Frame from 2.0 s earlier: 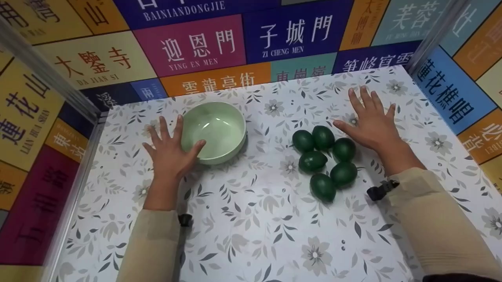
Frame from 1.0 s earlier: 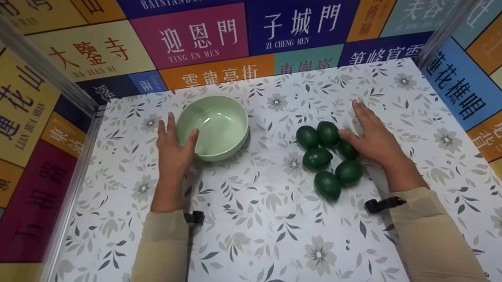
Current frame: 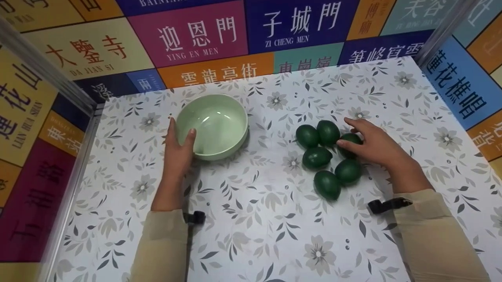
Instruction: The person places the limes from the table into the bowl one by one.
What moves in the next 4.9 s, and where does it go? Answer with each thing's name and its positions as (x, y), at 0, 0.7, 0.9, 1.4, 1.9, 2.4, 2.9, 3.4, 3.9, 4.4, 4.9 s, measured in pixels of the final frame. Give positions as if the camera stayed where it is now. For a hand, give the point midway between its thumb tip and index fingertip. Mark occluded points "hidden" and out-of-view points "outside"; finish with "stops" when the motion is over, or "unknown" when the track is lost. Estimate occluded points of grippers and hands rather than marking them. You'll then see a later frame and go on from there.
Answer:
light green bowl: (212, 127) (212, 127) (211, 126) (211, 127) (211, 127) (212, 128) (213, 130) (215, 131) (216, 134) (218, 136) (221, 139)
left hand: (187, 120) (182, 127) (182, 128) (182, 129) (183, 129) (183, 130) (184, 131) (186, 133) (187, 135) (189, 137) (192, 137)

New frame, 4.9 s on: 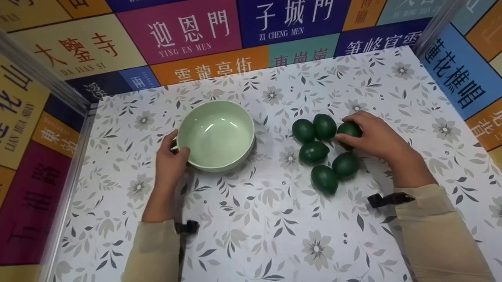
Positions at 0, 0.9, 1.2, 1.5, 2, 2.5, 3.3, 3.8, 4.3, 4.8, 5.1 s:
light green bowl: (217, 136) (221, 140) (222, 140) (222, 140) (222, 140) (224, 144) (230, 152) (233, 160) stops
left hand: (187, 135) (191, 138) (192, 138) (220, 148) (239, 169) (242, 174) (248, 187) (249, 196) (251, 195) (232, 151) (217, 141)

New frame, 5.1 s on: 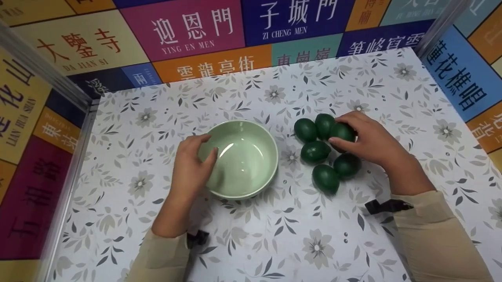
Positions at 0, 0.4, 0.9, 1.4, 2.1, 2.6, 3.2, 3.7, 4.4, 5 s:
dark green lime: (342, 136) (339, 135) (332, 132) (325, 131) (313, 134) (301, 135) (289, 139) (278, 145) (271, 150) (261, 160)
left hand: (219, 139) (203, 139) (204, 145) stops
right hand: (337, 129) (334, 127) (328, 125) (320, 124) (307, 127) (297, 129) (284, 134) (274, 140) (266, 147) (258, 157)

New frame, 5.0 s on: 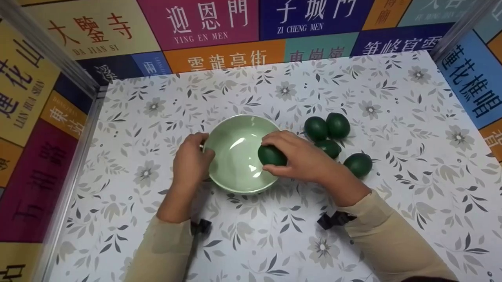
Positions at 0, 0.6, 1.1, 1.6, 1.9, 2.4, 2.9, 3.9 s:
dark green lime: (272, 156) (267, 164) (265, 169) (263, 172) (263, 172) (264, 171) stops
right hand: (268, 153) (263, 162) (260, 167) (261, 168) (262, 168) (262, 167) (264, 167) (280, 164)

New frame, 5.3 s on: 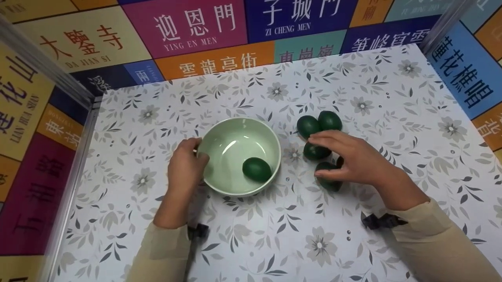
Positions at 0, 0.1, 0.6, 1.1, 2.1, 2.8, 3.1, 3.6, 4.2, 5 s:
right hand: (317, 154) (320, 154) (330, 152) (338, 150) (344, 153) (345, 157) stops

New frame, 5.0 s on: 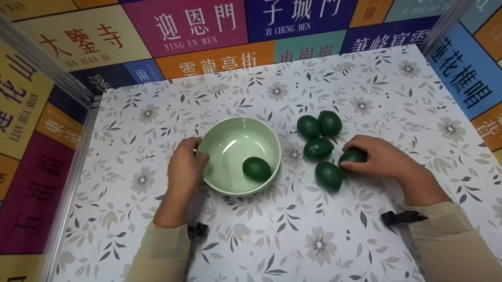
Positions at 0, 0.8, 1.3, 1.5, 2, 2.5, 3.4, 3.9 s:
dark green lime: (353, 159) (353, 157) (348, 153) (346, 153) (337, 151) (330, 149) (311, 148) (298, 150)
right hand: (348, 156) (348, 152) (342, 149) (339, 148) (331, 146) (324, 145) (305, 145) (293, 147)

